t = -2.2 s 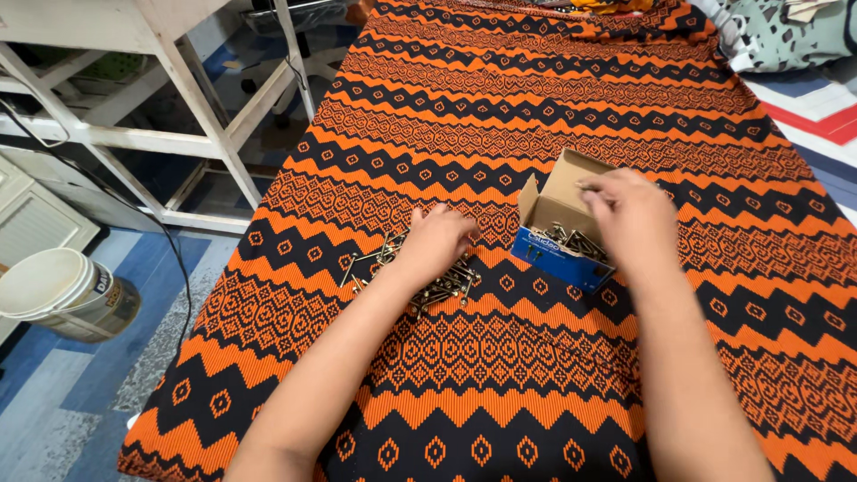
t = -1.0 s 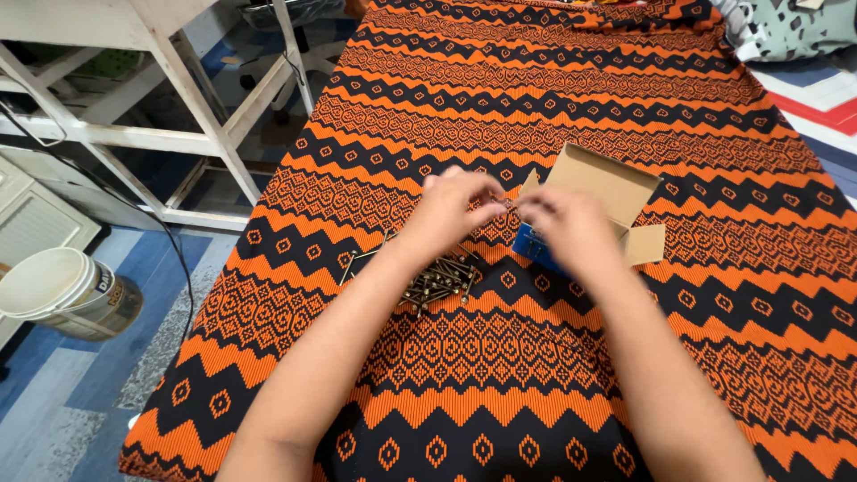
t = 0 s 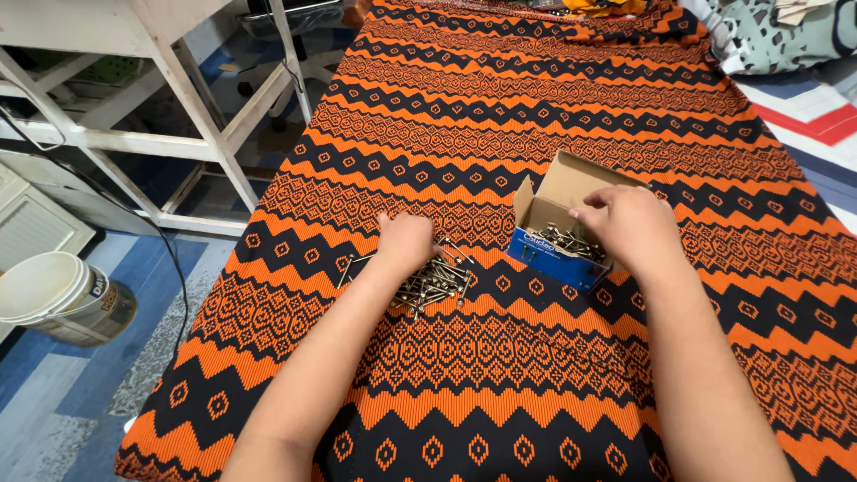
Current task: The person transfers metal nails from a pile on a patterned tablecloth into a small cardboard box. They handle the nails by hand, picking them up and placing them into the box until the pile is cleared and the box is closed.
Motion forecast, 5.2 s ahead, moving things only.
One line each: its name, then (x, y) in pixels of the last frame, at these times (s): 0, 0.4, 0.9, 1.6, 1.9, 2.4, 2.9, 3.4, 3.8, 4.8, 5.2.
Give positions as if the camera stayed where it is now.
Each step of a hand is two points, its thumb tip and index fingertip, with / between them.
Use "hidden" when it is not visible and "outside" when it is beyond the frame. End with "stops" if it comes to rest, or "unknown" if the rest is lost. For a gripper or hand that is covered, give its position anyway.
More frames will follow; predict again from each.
metal nail: hidden hidden hidden (502, 213) (546, 193) hidden hidden hidden hidden hidden hidden
left hand: (442, 250)/(425, 241) (502, 210)/(496, 209) (487, 222)/(481, 220) (494, 229)/(488, 223) (485, 214)/(484, 204) (498, 221)/(494, 212) (439, 232)/(434, 232) (492, 245)/(511, 213) (468, 251)/(464, 250) (480, 244)/(474, 239) (470, 256)/(477, 247)
right hand: (574, 213)/(588, 206) (530, 197)/(524, 192) (534, 216)/(537, 191) (515, 233)/(511, 201) (557, 197)/(561, 181) (501, 231)/(504, 212) (569, 211)/(578, 189) (557, 209)/(556, 200) (540, 229)/(542, 209) (503, 245)/(503, 226) (573, 203)/(580, 191)

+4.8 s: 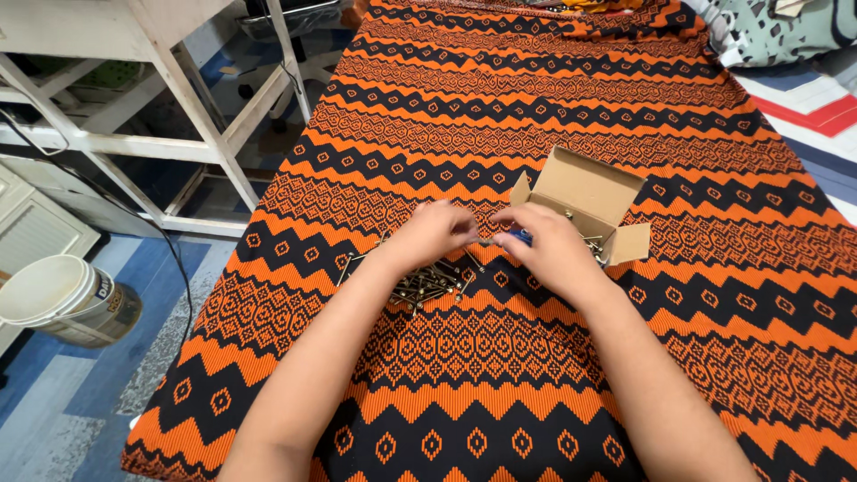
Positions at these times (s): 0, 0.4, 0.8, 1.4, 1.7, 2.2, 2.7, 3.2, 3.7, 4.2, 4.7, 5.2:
small blue cardboard box: (578, 214) (578, 214) (578, 214) (578, 214) (578, 214) (578, 214) (578, 214) (578, 214) (578, 214) (578, 214) (568, 215) (542, 220)
metal nail: hidden hidden hidden hidden hidden (508, 282) (508, 282) (552, 191) hidden hidden hidden hidden
left hand: (476, 240)/(470, 235) (467, 252)/(473, 243) (500, 224)/(499, 211) (504, 227)/(505, 220) (474, 291)/(466, 279) (518, 220)/(517, 216) (457, 258)/(458, 256) (464, 253)/(463, 252) (445, 239)/(442, 229) (484, 219)/(485, 211) (388, 264)/(380, 244) (436, 255)/(437, 249)
right hand: (498, 240)/(498, 222) (567, 197)/(574, 185) (530, 208)/(533, 200) (522, 221)/(520, 209) (571, 196)/(573, 176) (519, 233)/(514, 223) (524, 250)/(522, 244) (554, 205)/(561, 190) (554, 209)/(564, 199) (489, 242)/(488, 226) (553, 253)/(559, 243) (482, 253)/(484, 246)

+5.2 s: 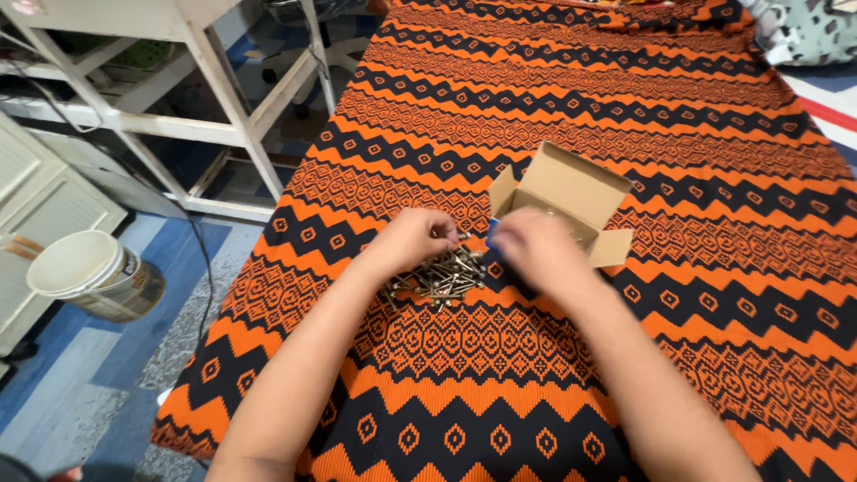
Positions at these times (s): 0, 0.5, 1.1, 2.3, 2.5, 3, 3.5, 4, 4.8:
small blue cardboard box: (560, 212) (580, 198) (619, 211) stops
metal nail: hidden hidden hidden (469, 258) (478, 229) (568, 185) hidden hidden hidden
left hand: (449, 245)/(450, 239) (448, 265)/(442, 229) (461, 253)/(464, 227) (447, 255)/(450, 250) (465, 223)/(465, 219) (552, 204)/(556, 188) (566, 220)/(559, 213) (506, 239)/(504, 235) (508, 269)/(503, 257)
right hand: (496, 245)/(498, 237) (508, 254)/(519, 231) (529, 256)/(530, 236) (521, 269)/(518, 261) (588, 205)/(587, 193) (597, 181)/(595, 175) (575, 229)/(572, 209) (569, 250)/(564, 242) (620, 195)/(634, 183)

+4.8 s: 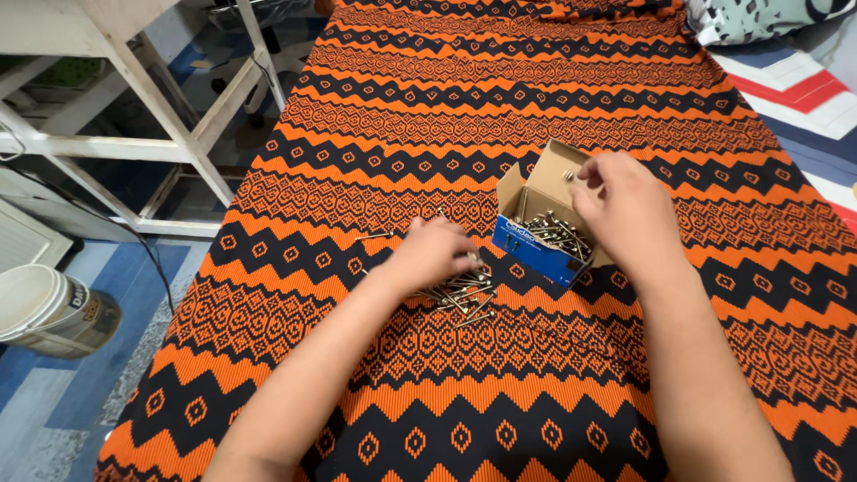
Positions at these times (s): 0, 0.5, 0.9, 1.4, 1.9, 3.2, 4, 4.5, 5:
left hand: (475, 269)/(470, 257) (476, 205)/(482, 182) (437, 212)/(441, 210) (463, 196)/(452, 181) (456, 212)/(453, 207) (444, 210)/(438, 210) (430, 223)/(423, 223) (479, 196)/(475, 185) (413, 225)/(414, 227)
right hand: (574, 189)/(586, 176) (488, 213)/(485, 207) (553, 199)/(554, 182) (564, 176)/(570, 167) (481, 212)/(484, 193) (536, 196)/(535, 181) (513, 202)/(517, 187) (478, 208)/(477, 187) (523, 199)/(525, 181)

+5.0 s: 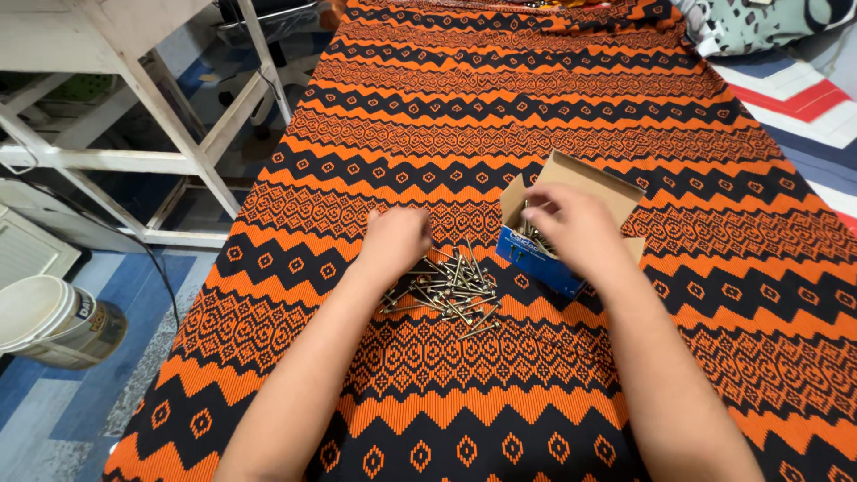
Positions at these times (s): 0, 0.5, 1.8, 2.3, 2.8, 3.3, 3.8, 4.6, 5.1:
metal nail: hidden hidden (499, 266) (501, 273) (528, 202) hidden hidden hidden hidden
left hand: (419, 238)/(419, 241) (466, 216)/(459, 212) (439, 250)/(431, 250) (498, 268)/(498, 264) (519, 213)/(518, 200) (497, 273)/(479, 258) (494, 230)/(494, 217) (477, 258)/(476, 258) (499, 250)/(482, 236)
right hand: (528, 214)/(531, 196) (486, 233)/(481, 207) (542, 205)/(545, 179) (571, 191)/(573, 174) (540, 217)/(534, 206) (559, 203)/(568, 174) (551, 203)/(553, 192) (556, 198)/(557, 172) (562, 194)/(560, 181)

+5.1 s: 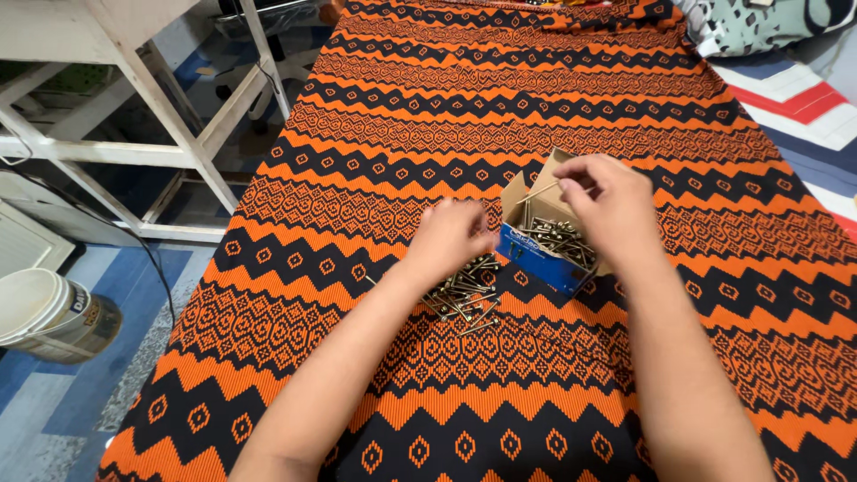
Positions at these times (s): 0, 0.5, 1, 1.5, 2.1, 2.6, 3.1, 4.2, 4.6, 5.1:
left hand: (497, 245)/(480, 231) (500, 225)/(492, 216) (447, 218)/(442, 202) (453, 245)/(461, 240) (479, 231)/(477, 229) (449, 252)/(445, 248) (469, 233)/(465, 230) (468, 238)/(462, 227) (484, 212)/(479, 212) (453, 254)/(451, 253)
right hand: (560, 189)/(558, 176) (517, 220)/(516, 210) (536, 259)/(541, 246) (540, 267)/(541, 257) (507, 233)/(504, 211) (553, 218)/(558, 186) (488, 242)/(487, 222) (561, 200)/(562, 186) (519, 216)/(515, 185) (556, 220)/(549, 210)

